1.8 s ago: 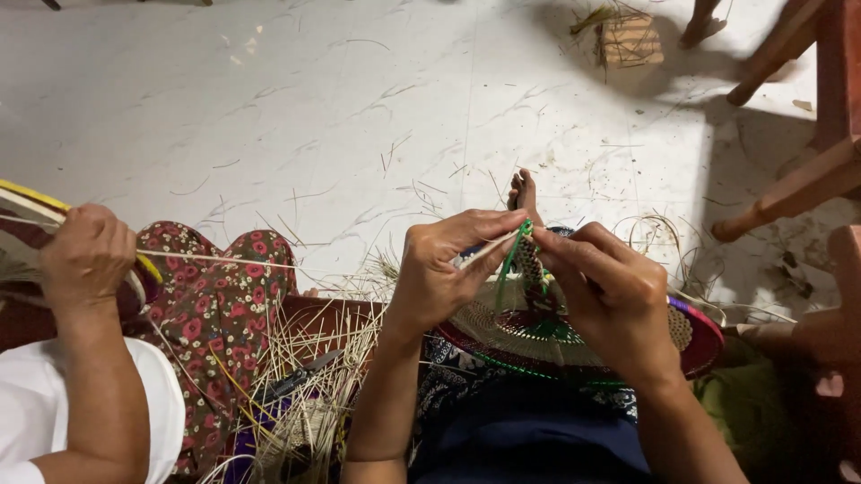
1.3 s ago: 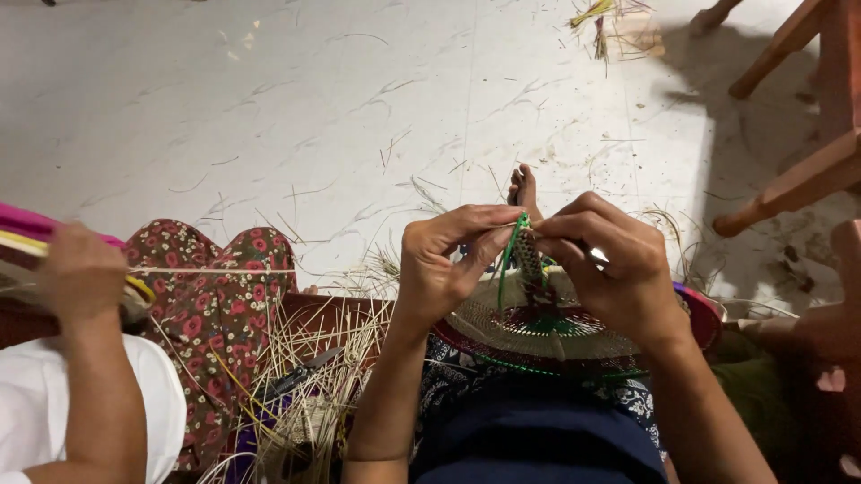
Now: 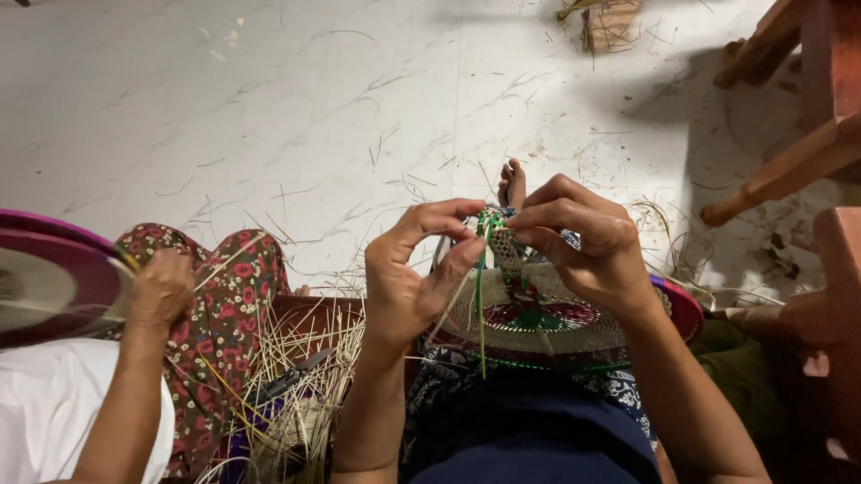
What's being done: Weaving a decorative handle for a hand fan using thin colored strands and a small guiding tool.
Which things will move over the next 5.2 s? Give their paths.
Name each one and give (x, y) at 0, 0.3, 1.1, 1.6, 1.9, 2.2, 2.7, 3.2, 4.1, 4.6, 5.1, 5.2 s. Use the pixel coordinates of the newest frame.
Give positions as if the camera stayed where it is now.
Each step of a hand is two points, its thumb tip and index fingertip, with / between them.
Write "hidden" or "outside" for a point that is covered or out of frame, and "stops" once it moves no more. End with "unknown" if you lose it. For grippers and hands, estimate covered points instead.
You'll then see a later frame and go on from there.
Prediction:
thin wooden guiding stick: (503, 227) (502, 230) (502, 233) (505, 234) (503, 236) (513, 235) (509, 225) (504, 227) (514, 230) (510, 230) (516, 238) (522, 236)
left hand: (484, 242)/(478, 239) (493, 243)/(484, 253) (494, 250)/(488, 254) (505, 290)/(494, 287) (506, 289)/(488, 278) (514, 257)/(499, 253) (519, 254)/(505, 250) (508, 246)/(499, 235) (468, 223)/(464, 222) (463, 216)/(458, 216) (484, 223)/(480, 220) (491, 226)/(486, 221)
right hand: (514, 230)/(510, 228) (516, 230)/(509, 229) (520, 235)/(510, 230) (519, 243)/(513, 235) (516, 251)/(510, 235) (517, 262)/(510, 235) (515, 263)/(510, 249) (516, 248)/(512, 243) (525, 234)/(518, 227) (523, 235)/(516, 228) (520, 243)/(521, 240) (519, 246)/(520, 238)

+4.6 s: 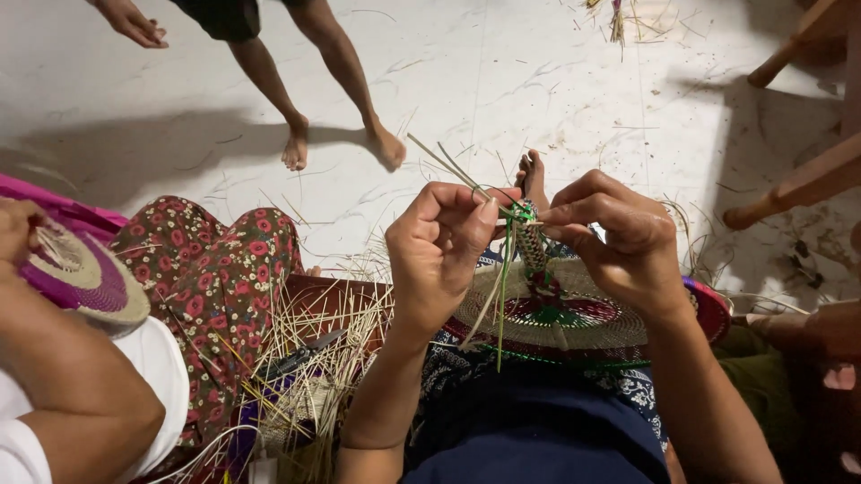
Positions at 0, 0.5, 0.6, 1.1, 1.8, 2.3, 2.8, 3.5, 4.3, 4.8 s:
thin wooden guiding stick: (537, 223) (543, 232) (549, 231) (550, 232) (588, 300) (602, 265) (574, 265) (547, 266) (544, 226) (536, 229)
left hand: (494, 205)/(489, 206) (516, 213)/(511, 210) (523, 217)/(516, 212) (534, 235)/(526, 229) (517, 233)/(515, 213) (517, 236)/(519, 217) (528, 240)/(532, 216) (530, 235)/(522, 207) (523, 231)/(518, 210) (518, 231)/(510, 214)
right hand: (549, 229)/(544, 222) (546, 237)/(548, 235) (546, 240)/(548, 232) (550, 239)/(549, 238) (593, 303)/(589, 307) (606, 281)/(594, 288) (558, 282)/(564, 272) (570, 284)/(576, 299) (560, 243)/(542, 225) (540, 241)/(538, 235)

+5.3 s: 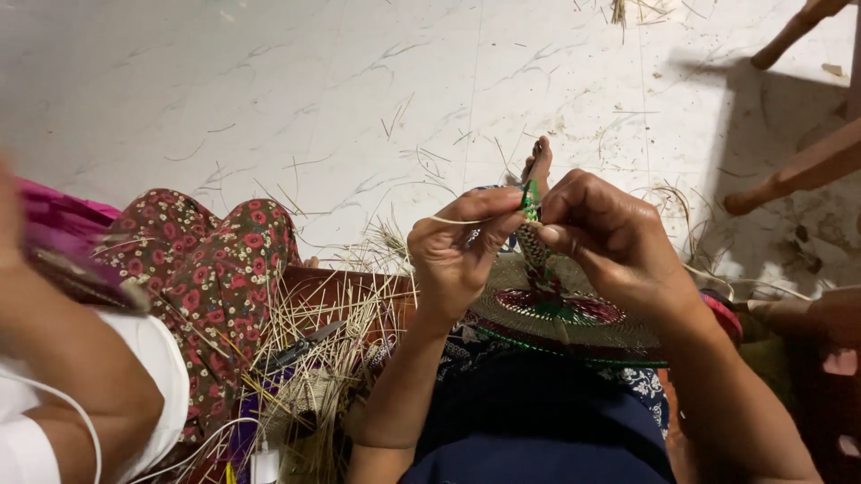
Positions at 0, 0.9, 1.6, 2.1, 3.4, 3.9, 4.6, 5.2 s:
thin wooden guiding stick: (537, 225) (536, 220) (535, 222) (543, 222) (585, 288) (559, 224) (546, 220) (541, 221)
left hand: (518, 226)/(512, 207) (511, 214)/(497, 205) (505, 222)/(496, 214) (525, 225)/(512, 219) (537, 225)/(526, 209) (537, 224)/(523, 210) (532, 228)/(518, 215) (526, 225)/(509, 216)
right hand: (541, 237)/(548, 232) (542, 235)/(548, 227) (541, 237)/(549, 231) (548, 246)/(543, 226) (610, 310)/(608, 312) (576, 237)/(553, 215) (562, 240)/(551, 224) (552, 229)/(553, 225)

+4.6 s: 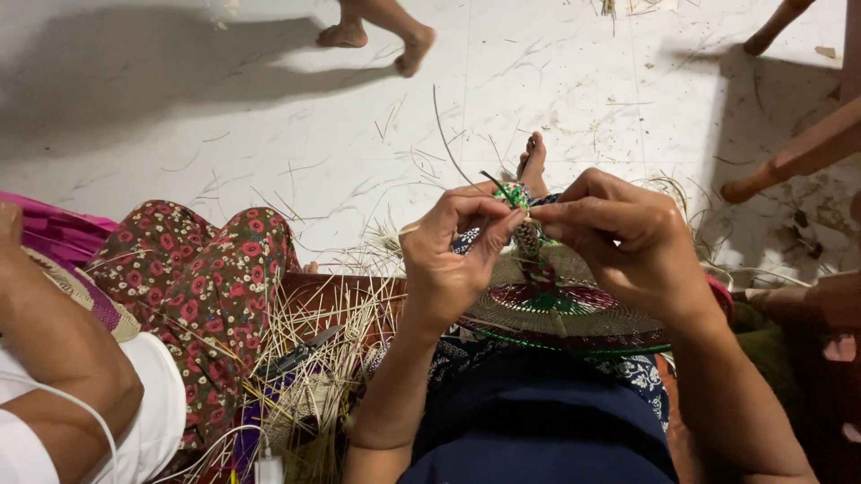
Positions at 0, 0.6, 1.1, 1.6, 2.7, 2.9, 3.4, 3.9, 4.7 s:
left hand: (517, 223)/(502, 211) (511, 220)/(494, 211) (516, 227)/(502, 220) (519, 229)/(504, 220) (544, 247)/(536, 243) (544, 259)/(537, 256) (507, 229)/(497, 227) (503, 230)/(492, 218) (515, 234)/(500, 221)
right hand: (548, 233)/(535, 218) (538, 223)/(539, 219) (545, 230)/(547, 230) (547, 226)/(551, 230) (545, 223)/(549, 222) (546, 222)/(546, 221) (542, 223)/(545, 224) (537, 229)/(540, 229) (538, 233)/(542, 231)

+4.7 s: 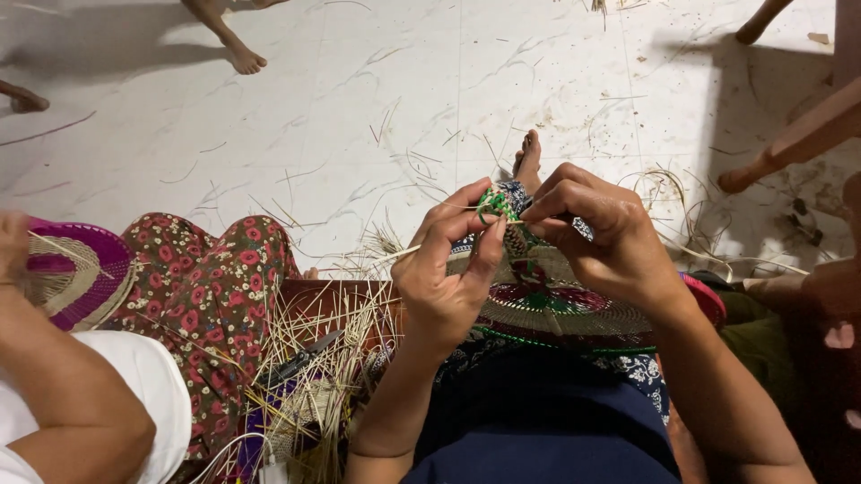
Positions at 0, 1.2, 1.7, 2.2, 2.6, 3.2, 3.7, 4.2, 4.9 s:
round woven fan with green-trimmed handle: (541, 289) (543, 291) (535, 306) (528, 296) (531, 288) (537, 277) (537, 276) (533, 273) (521, 263)
thin wooden guiding stick: (515, 222) (534, 229) (582, 286) (553, 261) (559, 252) (567, 236) (551, 212) (534, 187) (489, 160)
left hand: (505, 236)/(490, 223) (515, 238)/(500, 227) (502, 244)/(465, 260) (510, 247)/(477, 233) (522, 238)/(503, 202) (543, 214)/(528, 183) (505, 181)/(519, 147) (502, 178)/(508, 138) (455, 132)/(464, 123)
right hand: (529, 233)/(533, 231) (530, 253)/(535, 250) (573, 308)/(587, 306) (522, 274)/(530, 258) (530, 259)/(536, 244) (601, 235)/(598, 233) (632, 192)/(621, 157) (550, 202)/(533, 180) (501, 173)/(486, 152)

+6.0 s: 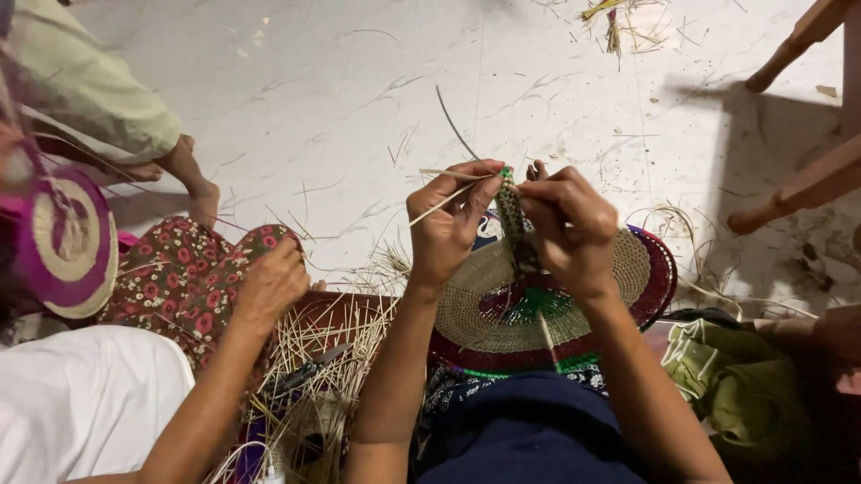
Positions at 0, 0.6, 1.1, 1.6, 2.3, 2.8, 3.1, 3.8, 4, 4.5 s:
thin wooden guiding stick: (515, 190) (535, 198) (541, 197) (540, 196) (541, 194) (546, 197) (567, 211) (563, 248) (575, 244) (554, 214)
left hand: (501, 180)/(501, 166) (512, 187)/(517, 174) (520, 178)/(504, 193) (541, 222)/(536, 211) (531, 180)/(519, 178) (534, 179)/(521, 178) (543, 190)/(531, 185) (535, 199)/(527, 181) (541, 203)/(532, 195) (537, 206)/(528, 192)
right hand: (525, 197)/(521, 187) (538, 200)/(539, 196) (543, 207)/(549, 209) (546, 206)/(550, 203) (551, 199)/(555, 202) (555, 199)/(556, 204) (543, 214)/(558, 205) (578, 276)/(582, 281) (588, 265)/(581, 262) (568, 241)/(555, 212)

